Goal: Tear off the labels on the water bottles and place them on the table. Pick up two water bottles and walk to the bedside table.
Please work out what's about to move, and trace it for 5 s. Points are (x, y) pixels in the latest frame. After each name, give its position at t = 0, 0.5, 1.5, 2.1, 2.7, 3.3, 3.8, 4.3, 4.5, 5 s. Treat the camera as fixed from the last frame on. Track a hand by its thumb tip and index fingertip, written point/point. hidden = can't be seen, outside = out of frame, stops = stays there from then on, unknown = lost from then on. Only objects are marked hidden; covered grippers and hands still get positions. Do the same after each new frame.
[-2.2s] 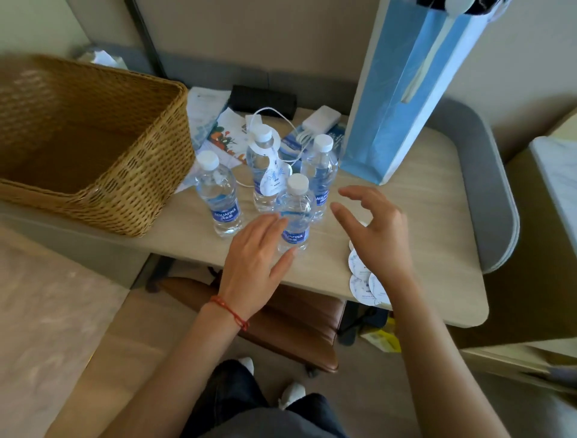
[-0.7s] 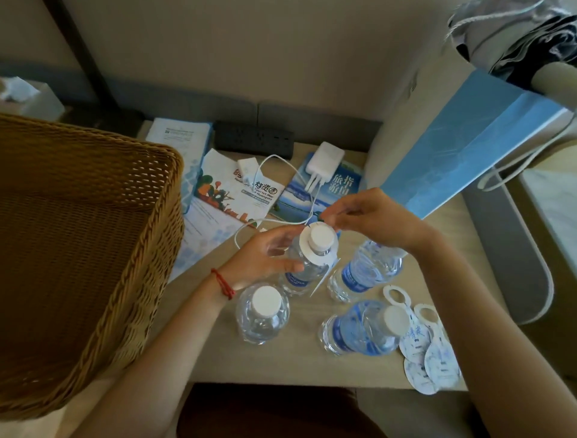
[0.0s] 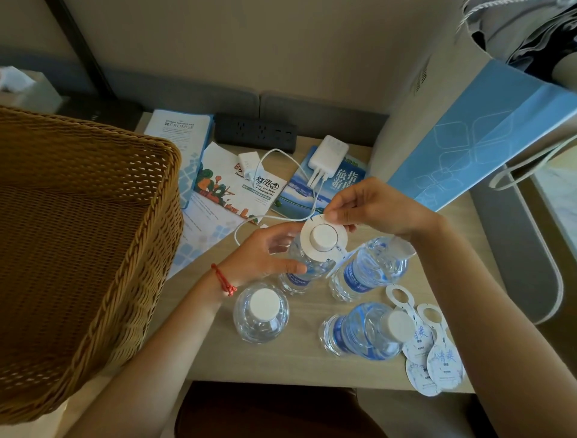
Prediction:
white paper bottle-neck label: (334, 256) (333, 260) (548, 387) (516, 397) (443, 360) (443, 365) stops
clear water bottle with blue label: (261, 315) (261, 315) (261, 315) (261, 315) (261, 315) (261, 315) (261, 315) (261, 315) (260, 313) (259, 331)
clear water bottle with blue label: (365, 331) (365, 331) (365, 331) (365, 331) (365, 331) (365, 331) (365, 331) (365, 331) (368, 331) (361, 343)
left hand: (306, 269)/(314, 225) (298, 256)/(304, 221) (433, 379)/(387, 312) (516, 398)/(483, 354) (440, 361)/(414, 334) (433, 395)/(409, 364) (317, 411)/(295, 372) (263, 352)/(238, 326) (272, 340)/(247, 310) (273, 344)/(261, 320)
right hand: (324, 216)/(319, 219) (333, 211)/(328, 214) (515, 292)/(529, 325) (509, 341)/(505, 347) (440, 311)/(436, 319) (455, 350)/(449, 329) (386, 389)/(405, 340) (348, 351)/(376, 320) (338, 344)/(365, 325) (336, 352)/(354, 334)

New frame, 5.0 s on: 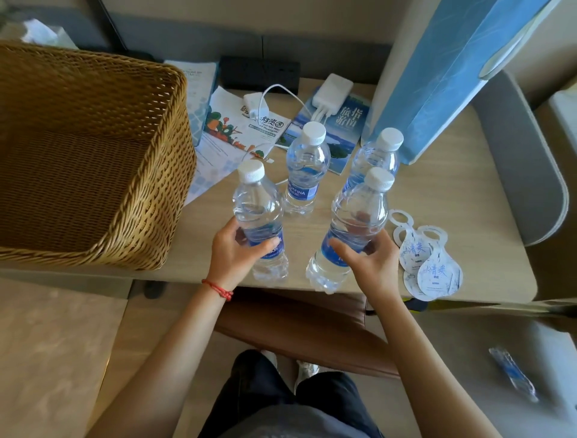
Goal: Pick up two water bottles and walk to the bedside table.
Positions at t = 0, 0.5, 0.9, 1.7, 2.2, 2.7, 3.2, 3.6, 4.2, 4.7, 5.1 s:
clear water bottle with blue label: (261, 223) (230, 278) (212, 399) outside outside hidden hidden hidden hidden hidden hidden
clear water bottle with blue label: (352, 229) (335, 281) (331, 384) outside outside hidden hidden hidden hidden hidden hidden
left hand: (275, 241)/(264, 220) (244, 275)/(247, 262) (226, 380)/(223, 365) outside outside unknown
right hand: (329, 240)/(346, 225) (322, 276)/(324, 263) (317, 371)/(310, 349) outside outside unknown

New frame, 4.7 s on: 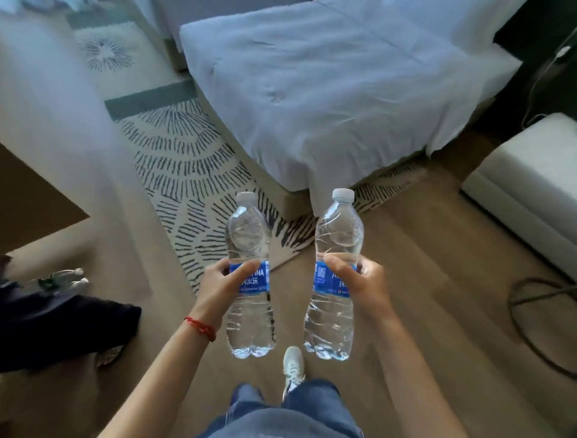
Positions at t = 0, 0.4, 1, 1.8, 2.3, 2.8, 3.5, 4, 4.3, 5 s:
clear water bottle with blue label: (249, 274) (240, 213) (161, 93) (123, 7) outside outside outside outside outside outside
clear water bottle with blue label: (334, 275) (313, 189) (220, 82) outside outside outside outside outside outside outside
left hand: (259, 265)/(255, 267) (247, 201)/(241, 210) (164, 82)/(166, 90) outside/(126, 12) outside outside outside outside outside outside
right hand: (323, 263)/(322, 260) (302, 175)/(302, 182) (207, 69)/(214, 83) outside outside outside outside outside outside outside

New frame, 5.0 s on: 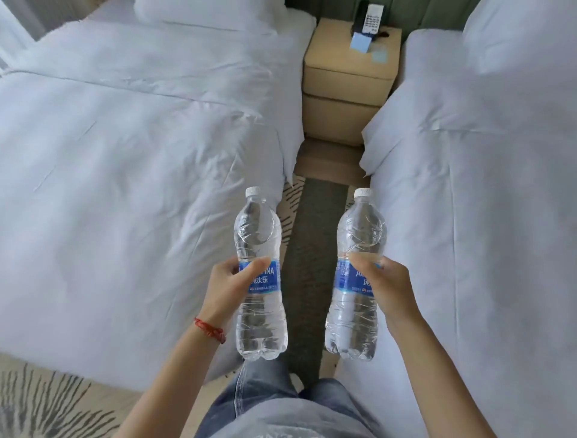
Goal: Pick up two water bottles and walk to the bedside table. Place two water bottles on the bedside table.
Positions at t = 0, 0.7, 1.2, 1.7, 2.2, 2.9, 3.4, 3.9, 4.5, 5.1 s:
clear water bottle with blue label: (260, 274) (291, 87) (336, 19) outside outside outside outside (327, 4) (330, 0) (331, 1)
clear water bottle with blue label: (357, 274) (353, 101) (386, 29) outside outside outside outside (348, 0) (347, 5) (346, 6)
left hand: (271, 259)/(268, 267) (297, 84)/(294, 87) (342, 12)/(337, 27) outside outside outside outside (329, 12)/(328, 7) (333, 5)/(329, 5) (330, 7)/(324, 2)
right hand: (345, 250)/(353, 259) (349, 87)/(351, 93) (378, 16)/(383, 28) outside outside outside outside (341, 5)/outside (340, 9)/(346, 4) (344, 4)/outside

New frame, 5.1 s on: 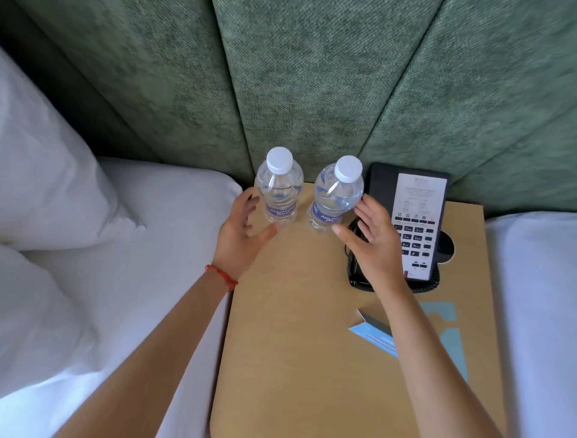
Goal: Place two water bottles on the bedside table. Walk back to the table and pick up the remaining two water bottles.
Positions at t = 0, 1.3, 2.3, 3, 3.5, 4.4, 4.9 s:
left hand: (280, 226)/(257, 192) outside unknown
right hand: (332, 228)/(355, 196) outside unknown

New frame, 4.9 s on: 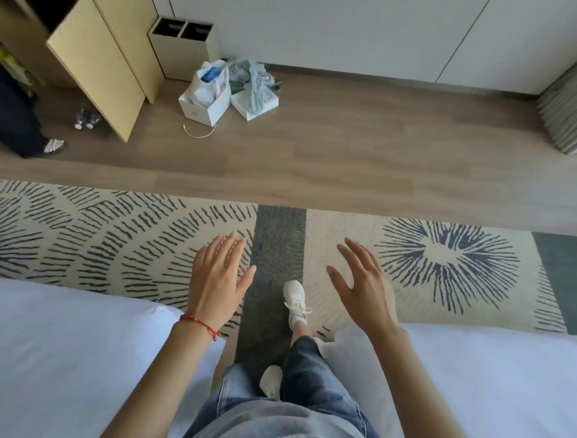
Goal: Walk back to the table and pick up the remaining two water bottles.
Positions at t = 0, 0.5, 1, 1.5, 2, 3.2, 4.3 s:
left hand: (254, 263)/(239, 249) (227, 149)/(208, 154) (114, 120)/(107, 140) outside outside outside outside
right hand: (329, 267)/(339, 246) (292, 136)/(294, 121) (178, 105)/(176, 95) (33, 98)/(23, 88) outside outside outside

